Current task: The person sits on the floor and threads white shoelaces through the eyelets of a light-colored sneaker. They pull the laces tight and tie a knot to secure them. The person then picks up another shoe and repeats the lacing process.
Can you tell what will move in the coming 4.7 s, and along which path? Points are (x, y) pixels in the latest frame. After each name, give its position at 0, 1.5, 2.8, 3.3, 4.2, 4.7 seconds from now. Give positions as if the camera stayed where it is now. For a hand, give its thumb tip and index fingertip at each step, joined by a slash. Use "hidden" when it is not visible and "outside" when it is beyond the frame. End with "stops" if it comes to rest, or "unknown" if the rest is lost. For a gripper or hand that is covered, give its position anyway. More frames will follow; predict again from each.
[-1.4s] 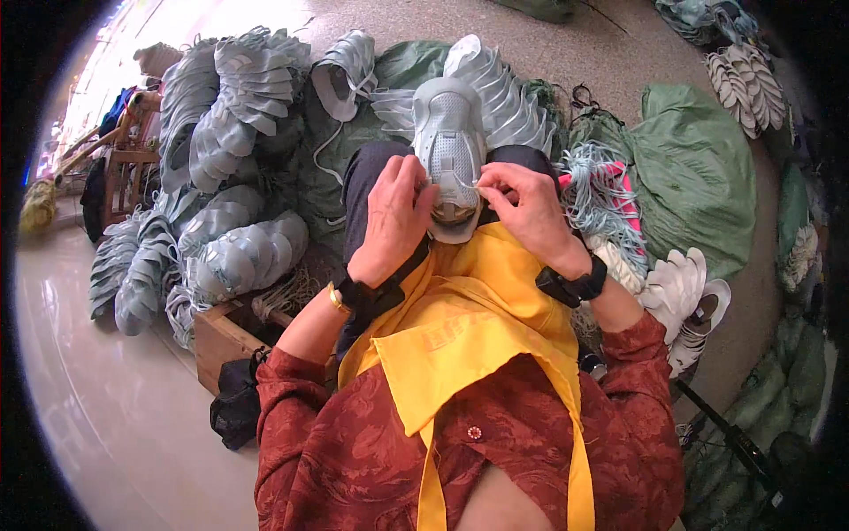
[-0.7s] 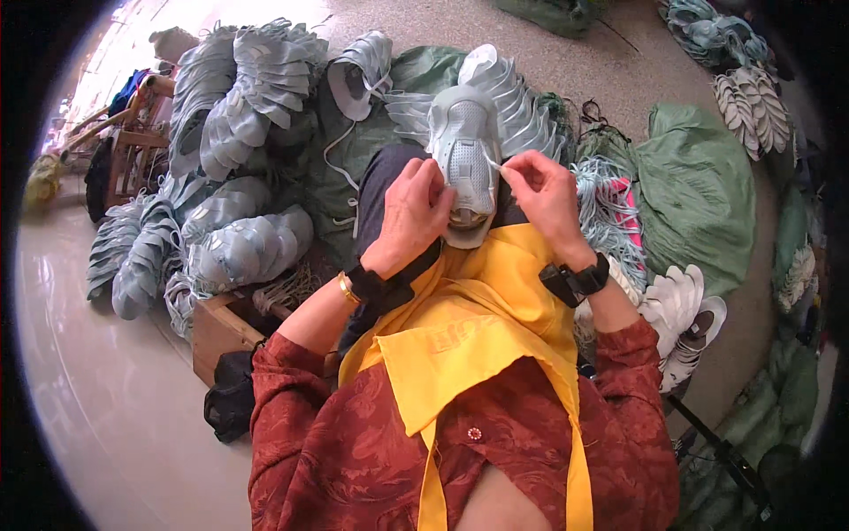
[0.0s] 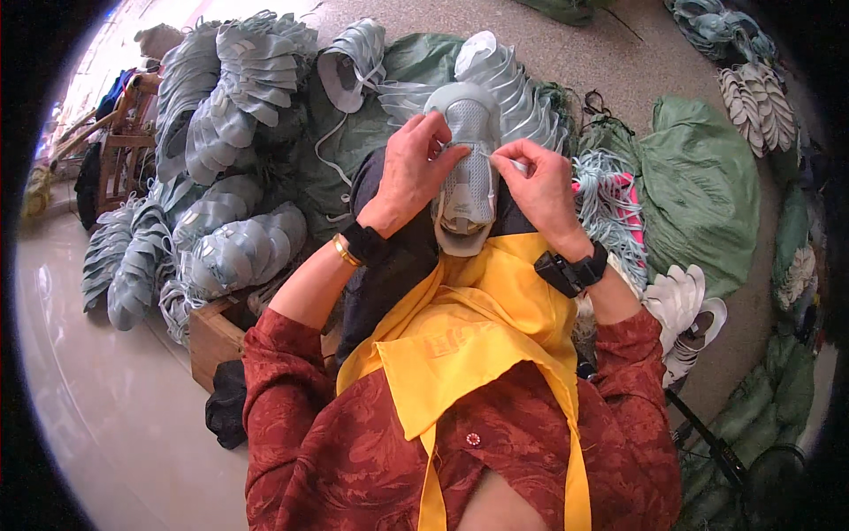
white shoelace: (470, 146) (465, 147) (437, 144) (444, 137) (464, 144) (456, 145)
left hand: (465, 148)/(444, 140) (456, 149)/(445, 142) (420, 140)/(415, 136) (433, 148)/(433, 143) (414, 147)/(414, 141) (264, 158)/(261, 156)
right hand: (496, 158)/(503, 156) (484, 143)/(489, 137) (450, 141)/(449, 139) (452, 143)/(452, 138) (514, 153)/(513, 147) (563, 158)/(559, 154)

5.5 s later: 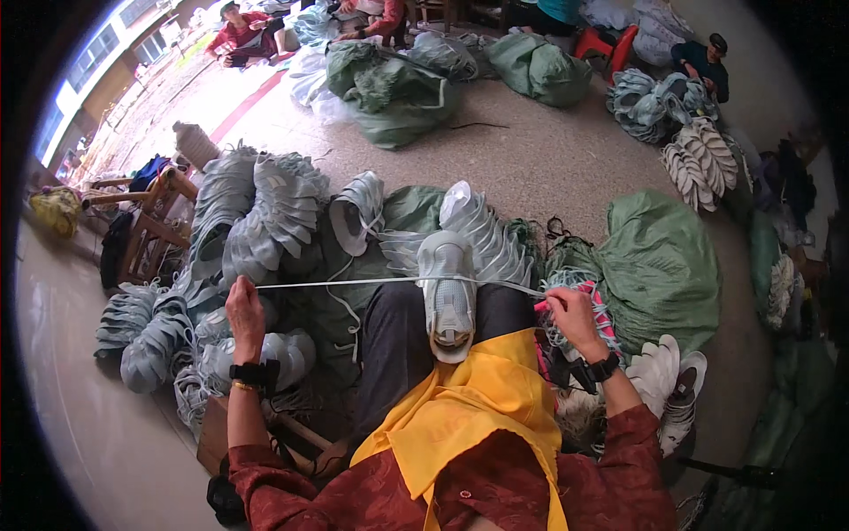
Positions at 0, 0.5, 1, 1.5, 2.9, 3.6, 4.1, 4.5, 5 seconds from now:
left hand: (249, 286)/(248, 288) (235, 282)/(235, 285) (148, 305)/(147, 306) (170, 313)/(168, 313) (169, 308)/(169, 309) (167, 255)/(167, 257) (398, 324)/(395, 326) (419, 293)/(414, 294) (423, 287)/(419, 284)
right hand: (550, 297)/(547, 295) (566, 293)/(561, 291) (628, 289)/(623, 285) (658, 295)/(654, 291) (642, 312)/(642, 316) (681, 269)/(676, 273) (500, 303)/(495, 297) (475, 274)/(471, 271) (472, 273)/(468, 266)

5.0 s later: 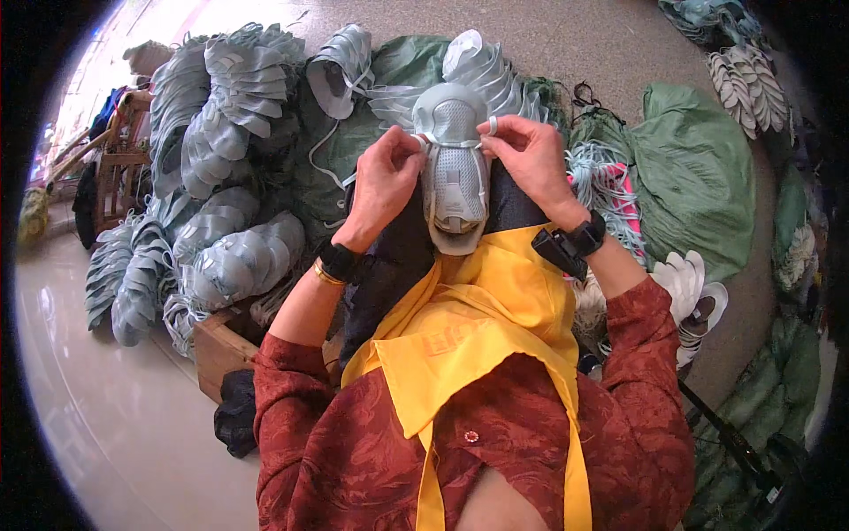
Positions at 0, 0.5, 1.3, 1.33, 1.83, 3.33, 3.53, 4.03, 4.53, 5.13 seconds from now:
left hand: (419, 155)/(415, 152) (424, 143)/(420, 144) (423, 144)/(418, 140) (422, 145)/(417, 142) (427, 139)/(424, 140) (442, 170)/(442, 145) (444, 168)/(443, 146) (438, 161)/(436, 143) stops
right hand: (487, 139)/(481, 129) (478, 142)/(479, 135) (480, 142)/(481, 137) (481, 141)/(482, 137) (479, 143)/(481, 136) (486, 152)/(481, 141) (485, 154)/(480, 144) (480, 163)/(474, 156) (479, 151)/(476, 146) (484, 156)/(481, 145)

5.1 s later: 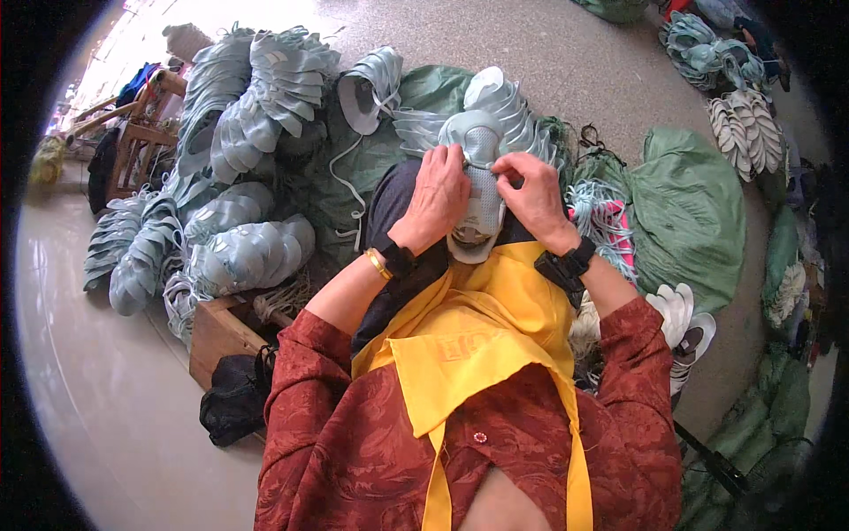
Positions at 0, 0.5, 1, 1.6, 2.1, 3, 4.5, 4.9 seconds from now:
left hand: (460, 177)/(459, 161) (460, 172)/(457, 159) (460, 174)/(459, 161) (463, 178)/(462, 162) (461, 155)/(455, 154) (455, 161)/(450, 160) (459, 166)/(455, 162) (457, 170)/(453, 165)
right hand: (502, 178)/(500, 168) (496, 172)/(496, 170) (479, 165)/(482, 154) (473, 171)/(473, 168) (469, 170)/(474, 169) (466, 175)/(469, 174) (471, 174)/(473, 168) (469, 169)/(474, 165)

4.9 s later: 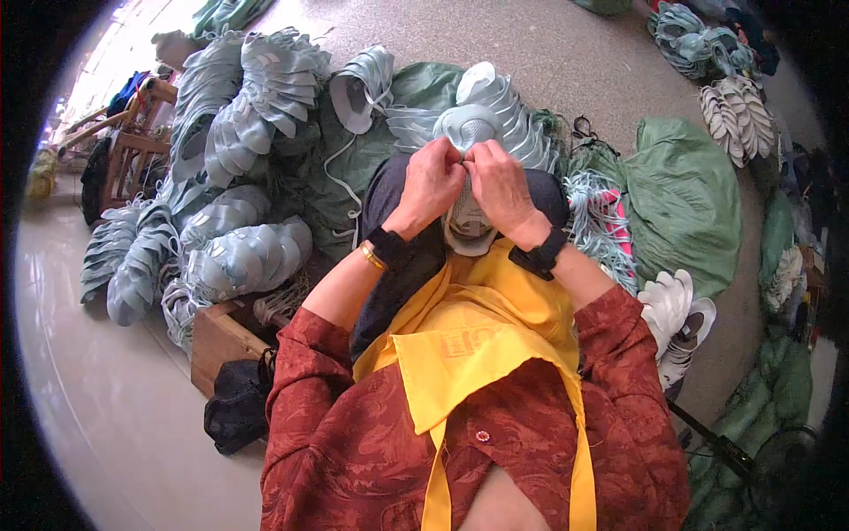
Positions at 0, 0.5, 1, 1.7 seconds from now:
white shoelace: (464, 159) (474, 211) (512, 182) (512, 150)
left hand: (456, 164)/(452, 159) (454, 168)/(453, 160) (491, 187)/(488, 183) (506, 154)/(507, 156)
right hand: (468, 162)/(472, 158) (503, 255)/(504, 248) (535, 179)/(532, 171) (524, 118)/(517, 110)

